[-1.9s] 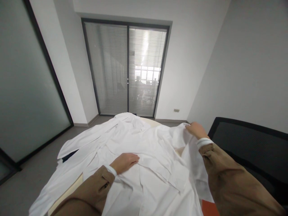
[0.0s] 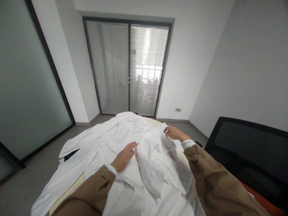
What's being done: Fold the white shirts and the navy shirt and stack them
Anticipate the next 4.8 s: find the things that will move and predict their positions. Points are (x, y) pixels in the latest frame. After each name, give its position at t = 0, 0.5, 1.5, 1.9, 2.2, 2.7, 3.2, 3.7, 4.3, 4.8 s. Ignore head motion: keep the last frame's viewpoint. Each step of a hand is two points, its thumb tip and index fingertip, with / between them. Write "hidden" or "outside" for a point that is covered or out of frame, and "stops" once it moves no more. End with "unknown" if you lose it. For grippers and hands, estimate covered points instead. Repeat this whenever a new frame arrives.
white collared shirt: (151, 165) (150, 165) (149, 162) (146, 159) (146, 161) (146, 162) (145, 163) (146, 162) (145, 164) (139, 168)
left hand: (134, 151)/(138, 144) (135, 159)/(139, 159) (134, 159)/(138, 160) (133, 158)/(135, 159) (129, 152)/(129, 153) (113, 138)/(125, 151) (118, 147)/(117, 143) (116, 132)/(115, 134) (119, 137)/(116, 131) (107, 157)/(110, 150)
right hand: (167, 135)/(164, 133) (173, 151)/(170, 146) (171, 134)/(172, 137) (171, 133)/(171, 135) (171, 133)/(171, 134) (171, 134)/(172, 134) (171, 134)/(171, 134) (174, 133)/(174, 134) (170, 134)/(172, 129) (145, 160)/(143, 140)

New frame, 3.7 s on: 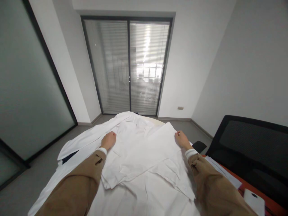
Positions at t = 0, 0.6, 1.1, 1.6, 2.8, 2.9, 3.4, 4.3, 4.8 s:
white collared shirt: (146, 165) (145, 167) (139, 172) (136, 182) (139, 171) (139, 170) (138, 172) (133, 157) (131, 154)
left hand: (115, 134)/(115, 136) (118, 139)/(115, 133) (104, 161)/(109, 153) (109, 153)/(111, 146) (112, 143)/(111, 144) (113, 142)/(112, 143) (125, 143)/(125, 142) (117, 141)/(117, 133) (116, 141)/(121, 136)
right hand: (176, 134)/(176, 134) (172, 135)/(174, 129) (145, 164)/(143, 142) (131, 184)/(126, 174) (114, 193)/(111, 174) (119, 185)/(118, 161) (132, 144)/(133, 138) (138, 125)/(137, 125) (134, 124)/(134, 124)

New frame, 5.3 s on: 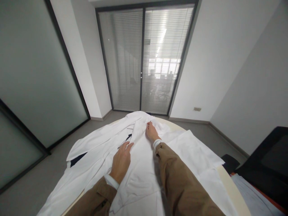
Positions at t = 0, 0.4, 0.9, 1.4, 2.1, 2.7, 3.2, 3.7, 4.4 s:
white collared shirt: (143, 168) (145, 176) (147, 187) (158, 192) (160, 191) (159, 193) (159, 193) (161, 183) (176, 190)
left hand: (126, 152)/(132, 144) (133, 156)/(140, 150) (120, 176)/(124, 173) (145, 211)/(149, 184) outside outside outside outside/(165, 183) (167, 193)/(165, 170)
right hand: (148, 127)/(147, 124) (138, 132)/(145, 130) (149, 141)/(149, 136) (154, 146)/(155, 139) (158, 149)/(156, 141) (157, 149)/(156, 144) (157, 151)/(155, 143) (150, 149)/(151, 140) (196, 148)/(200, 152)

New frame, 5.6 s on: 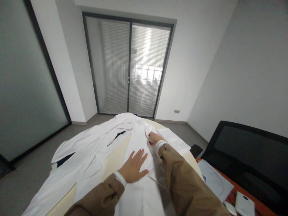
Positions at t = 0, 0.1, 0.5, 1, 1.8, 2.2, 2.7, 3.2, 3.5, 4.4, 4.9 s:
white collared shirt: (148, 166) (149, 167) (154, 170) (150, 175) (146, 174) (147, 173) (145, 172) stops
left hand: (147, 171)/(148, 155) (147, 171)/(148, 155) (147, 172)/(149, 156) (143, 166)/(145, 152) (142, 166)/(146, 158) (143, 168)/(145, 157) (144, 161)/(146, 153) (153, 205)/(159, 200) outside outside outside
right hand: (148, 140)/(148, 137) (149, 143)/(148, 140) (159, 163)/(162, 159) (159, 178)/(159, 172) (154, 209)/(157, 196) outside/(139, 212) (152, 153)/(148, 147) (150, 150)/(148, 146) (150, 150)/(148, 145) (151, 150)/(148, 146) (150, 153)/(146, 148)

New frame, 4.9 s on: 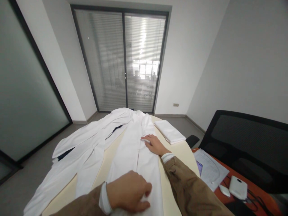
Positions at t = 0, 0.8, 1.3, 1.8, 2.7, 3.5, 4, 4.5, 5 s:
white collared shirt: (139, 159) (138, 158) (138, 158) (138, 159) (137, 159) (139, 152) (137, 147) (136, 147) (134, 146)
left hand: (146, 204)/(146, 197) (138, 168)/(136, 172) (135, 168)/(134, 172) (135, 177)/(140, 169) outside/(155, 197) (148, 189)/(157, 169) (145, 176)/(156, 170) (145, 177)/(156, 170) (146, 174)/(153, 173)
right hand: (146, 143)/(141, 139) (144, 148)/(138, 147) (140, 145)/(139, 146) (139, 149)/(136, 142) (141, 150)/(138, 141) (150, 129)/(149, 129) (151, 120)/(150, 121) (145, 123)/(145, 123) (141, 118)/(142, 118)

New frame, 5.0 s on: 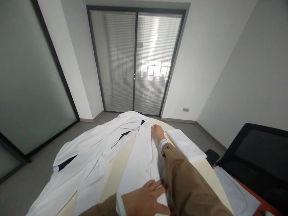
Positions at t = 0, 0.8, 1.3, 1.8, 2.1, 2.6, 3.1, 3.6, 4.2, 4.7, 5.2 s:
white collared shirt: (144, 163) (142, 163) (146, 164) (147, 165) (149, 169) (156, 179) (160, 187) (159, 190) outside (158, 207) (157, 197)
right hand: (153, 127)/(153, 127) (138, 135)/(138, 129) (159, 130)/(161, 127) (158, 126)/(160, 127) (158, 130)/(158, 128) (167, 123)/(165, 121) (172, 125)/(169, 122) (177, 132)/(173, 128) outside (177, 164)/(178, 162) (168, 158)/(166, 150)

